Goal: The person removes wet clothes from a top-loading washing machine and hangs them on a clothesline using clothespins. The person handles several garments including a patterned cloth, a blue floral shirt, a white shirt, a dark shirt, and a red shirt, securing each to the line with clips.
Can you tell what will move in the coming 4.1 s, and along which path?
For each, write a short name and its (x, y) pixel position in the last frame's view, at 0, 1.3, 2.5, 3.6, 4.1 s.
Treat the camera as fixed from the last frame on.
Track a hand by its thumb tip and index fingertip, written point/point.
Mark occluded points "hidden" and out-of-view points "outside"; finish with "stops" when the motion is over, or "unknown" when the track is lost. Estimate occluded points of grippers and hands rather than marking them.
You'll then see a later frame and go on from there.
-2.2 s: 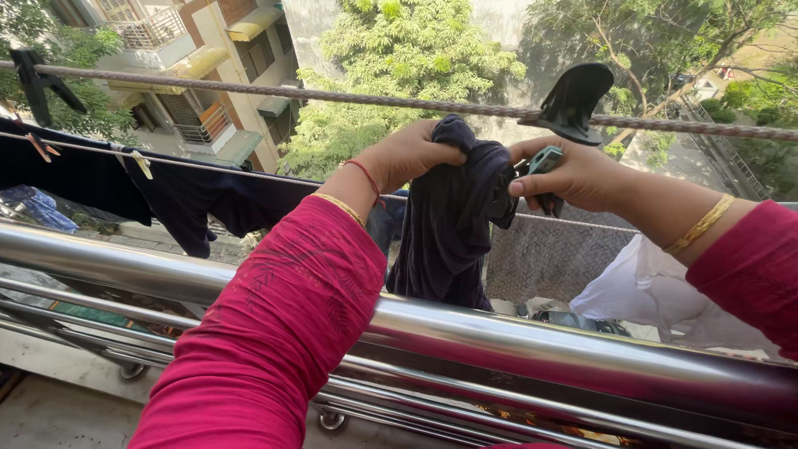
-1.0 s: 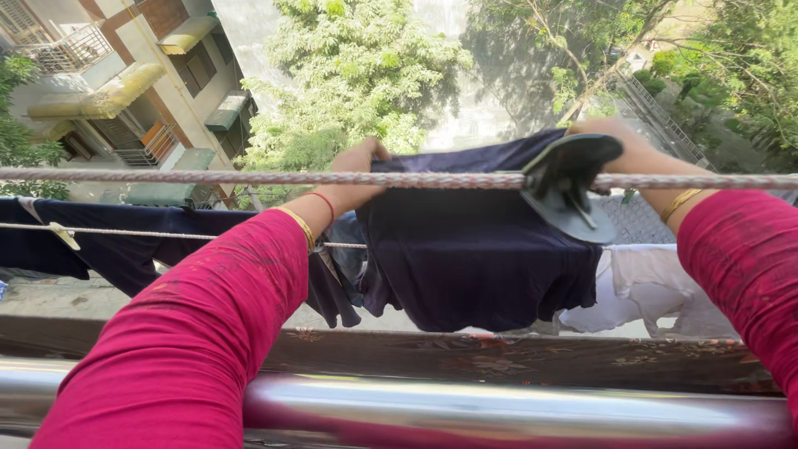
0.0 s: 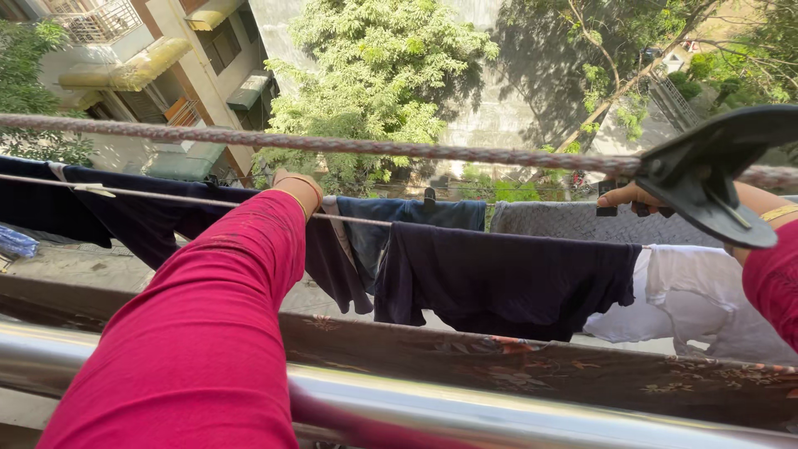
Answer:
dark navy shirt: (505, 277) (434, 266) (479, 260) (457, 280) (513, 269)
bunch of dark clothespins: (646, 206) (640, 246) hidden (509, 241) outside
dark green clothespin: hidden (612, 221) hidden (504, 227) (510, 217)
left hand: (319, 212)/(308, 199) (327, 175)/(305, 160) (344, 208)/(349, 197) (327, 236)/(325, 239) (568, 175)/(559, 170)
right hand: (606, 199)/(612, 193) (597, 237)/(604, 239) (648, 210)/(666, 208) (487, 249)/(493, 227) (728, 229)/(733, 210)

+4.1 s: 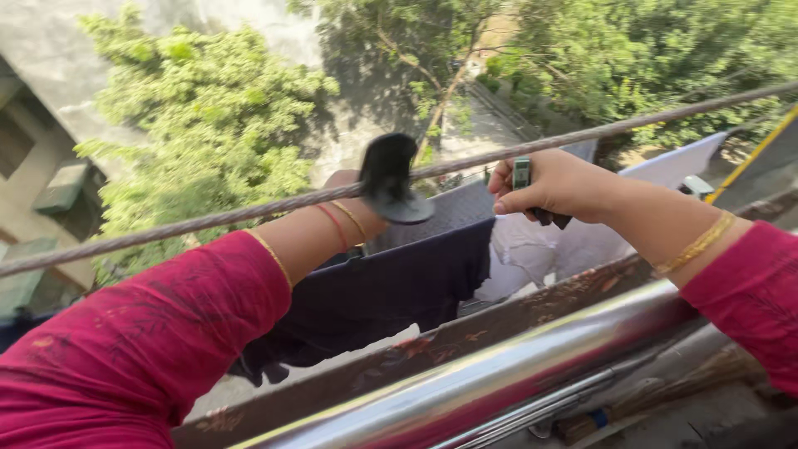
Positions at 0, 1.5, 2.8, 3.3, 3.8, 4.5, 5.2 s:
pale grey leggings: hidden outside outside outside outside outside (652, 172)
bunch of dark clothespins: (549, 216) hidden outside outside hidden hidden outside
green clothespin: (521, 173) outside outside outside outside outside outside
left hand: (389, 201)/(383, 199) outside outside outside outside outside (627, 162)/(630, 147)
right hand: (494, 203)/(495, 189) outside outside outside outside outside outside

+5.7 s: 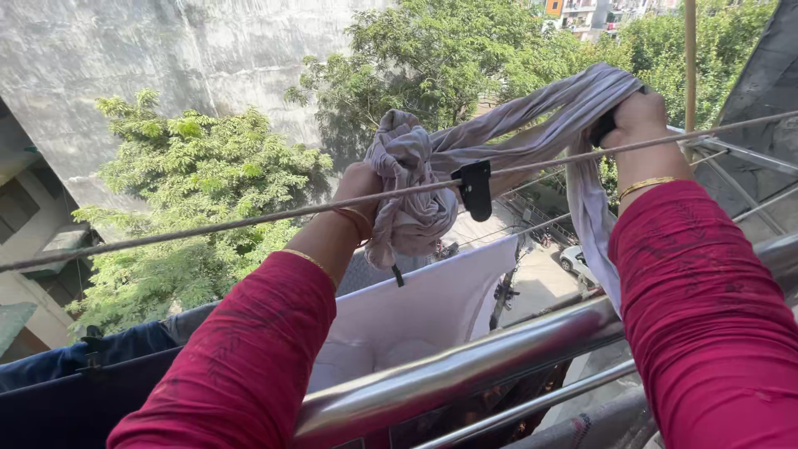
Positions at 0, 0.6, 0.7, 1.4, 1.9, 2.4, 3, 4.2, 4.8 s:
pale grey leggings: (480, 150) (475, 152) (471, 160) (440, 201) (452, 201) (492, 174) (510, 193) (517, 168) (478, 221)
bunch of dark clothespins: (603, 127) (591, 125) (583, 140) (529, 160) (497, 168) (566, 102) hidden (626, 83) (505, 120)
green clothespin: (633, 156) (617, 85) (605, 105) (510, 129) (471, 137) (593, 59) (602, 84) (672, 50) (526, 87)
left hand: (389, 164)/(402, 178) (401, 132)/(413, 138) (399, 133)/(414, 139) (428, 167)/(439, 178) (423, 166)/(436, 174) (445, 192)/(445, 207) (414, 200)/(404, 174) (448, 92)/(444, 87) (420, 246)/(410, 254)
right hand: (617, 77)/(609, 75) (594, 78)/(600, 73) (580, 102)/(584, 99) (489, 154)/(478, 155) (467, 161)/(472, 152) (561, 62)/(567, 60) (591, 87)/(603, 80) (638, 47)/(642, 47) (500, 88)/(506, 86)

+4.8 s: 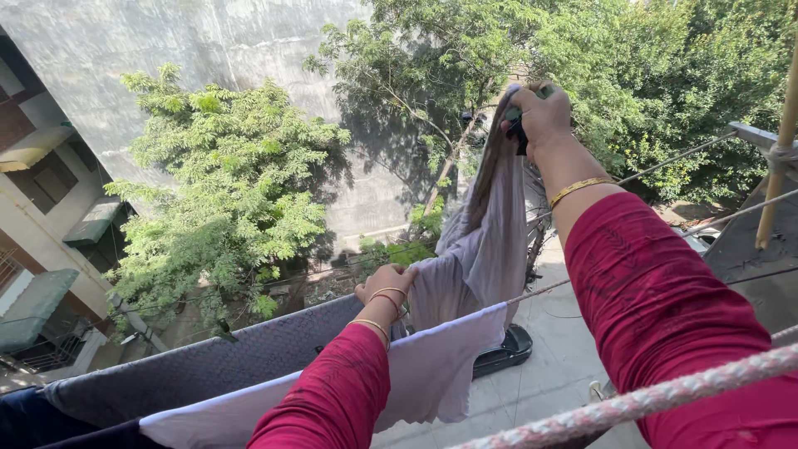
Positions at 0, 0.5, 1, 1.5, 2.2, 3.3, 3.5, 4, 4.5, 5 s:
pale grey leggings: (480, 249) (455, 281) (473, 271) (516, 252) (512, 274) (512, 280) (518, 272) (538, 266) (552, 242) (529, 285)
bunch of dark clothespins: (516, 131) (562, 236) (570, 199) (631, 180) (485, 239) (506, 236) (510, 235) (630, 221) (644, 166) (679, 216)
green clothespin: (545, 91) (577, 109) (605, 126) (631, 140) (445, 214) (461, 250) stops
left hand: (414, 270)/(405, 277) (382, 260)/(374, 267) (381, 257)/(370, 264) (405, 229)/(395, 222) (455, 218)/(450, 215) (422, 272)/(419, 266) (423, 270)/(418, 265) (426, 271)/(421, 270) (423, 273)/(418, 274) (430, 275)/(424, 263)
right hand: (512, 92)/(520, 89) (539, 234)/(550, 236) (549, 189)/(552, 197) (605, 149)/(629, 164) (464, 238)/(466, 230) (460, 247)/(461, 240) (475, 230)/(472, 215) (613, 200)/(626, 206) (636, 137)/(654, 129) (621, 197)/(624, 205)

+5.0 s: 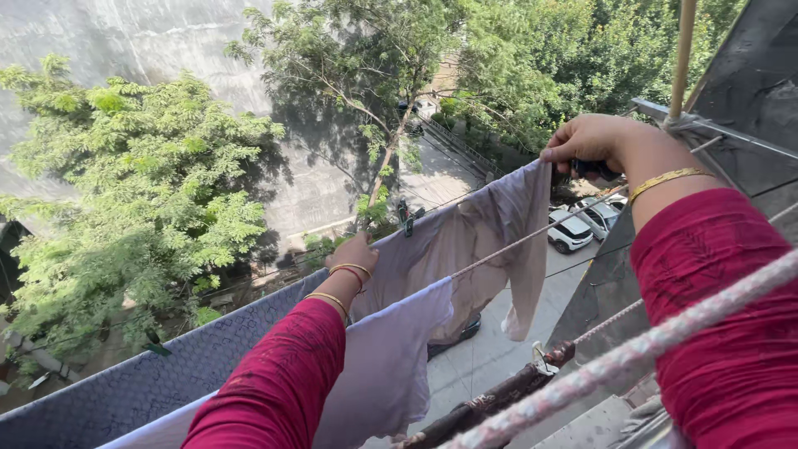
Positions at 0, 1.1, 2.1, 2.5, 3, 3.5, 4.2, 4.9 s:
pale grey leggings: (474, 249) (488, 212) (488, 212) (488, 212) (488, 212) (488, 212) (488, 212) hidden
bunch of dark clothespins: (592, 168) hidden hidden hidden hidden outside outside (68, 439)

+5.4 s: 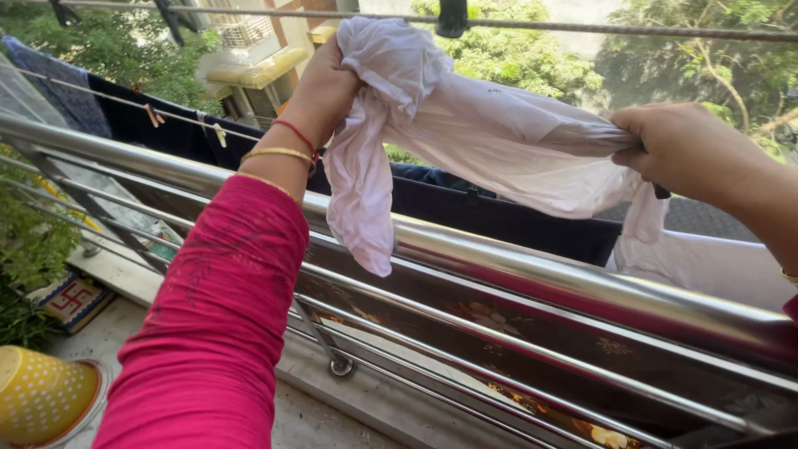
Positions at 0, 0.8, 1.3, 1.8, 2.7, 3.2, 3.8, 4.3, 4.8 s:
white undershirt: (480, 137) (423, 107) (403, 122) (360, 146) (357, 139) (385, 136) (487, 145) (485, 176) (410, 160)
bunch of dark clothespins: (658, 185) (557, 92) (445, 86) (449, 112) (456, 146) (445, 105) (638, 35) (725, 116) (496, 139)
left hand: (371, 62)/(375, 32) (326, 67)/(321, 63) (383, 134)/(398, 96) (374, 105)/(375, 107) (360, 100)/(368, 94) (398, 95)/(400, 83) (409, 180)/(425, 169) (407, 137)/(415, 146) (436, 91)/(421, 71)
right hand: (617, 158)/(613, 143) (530, 73)/(534, 73) (418, 68)/(412, 63) (456, 168)/(459, 148) (456, 150)/(454, 142) (416, 91)/(425, 70) outside (705, 67)/(713, 71) (467, 136)/(472, 136)

